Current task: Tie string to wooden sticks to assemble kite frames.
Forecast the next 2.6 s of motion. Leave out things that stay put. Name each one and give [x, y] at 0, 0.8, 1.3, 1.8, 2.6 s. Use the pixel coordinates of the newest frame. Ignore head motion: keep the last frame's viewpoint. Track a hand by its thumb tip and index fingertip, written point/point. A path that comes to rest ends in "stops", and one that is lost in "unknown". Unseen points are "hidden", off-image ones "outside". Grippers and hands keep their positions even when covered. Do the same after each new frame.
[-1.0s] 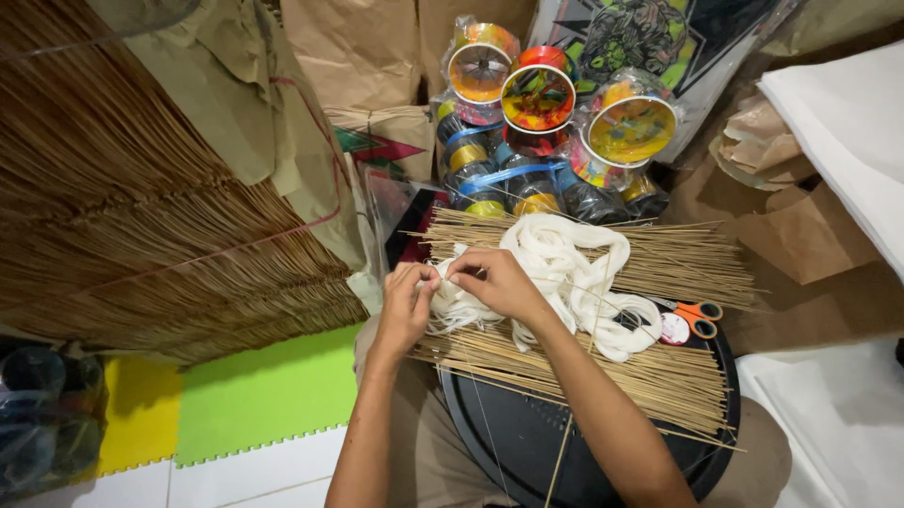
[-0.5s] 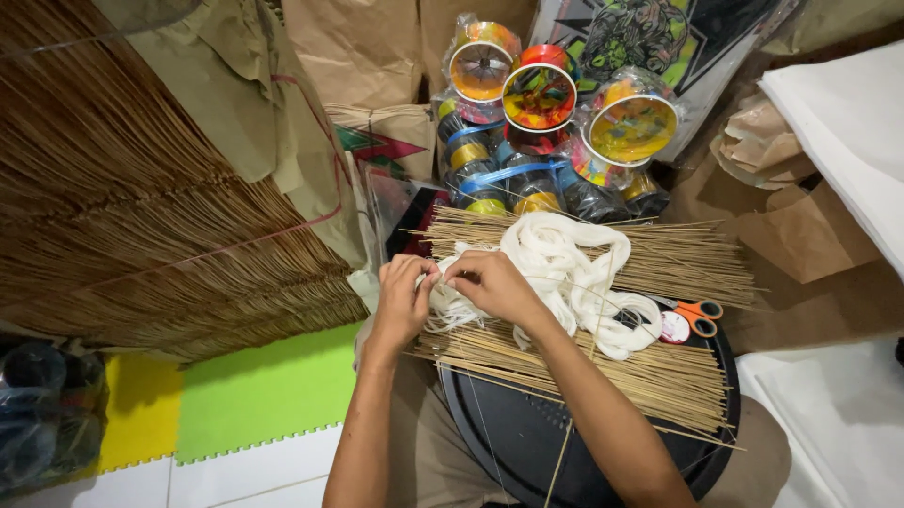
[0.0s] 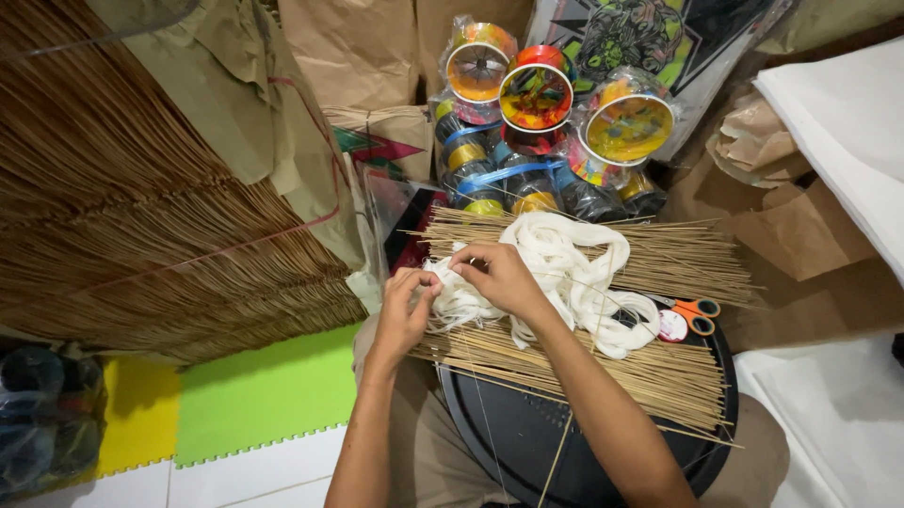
left hand: [440, 285]/[439, 289] [442, 264]/[441, 265] [440, 258]/[444, 254] [444, 250]/[442, 242] [433, 285]/[435, 288]

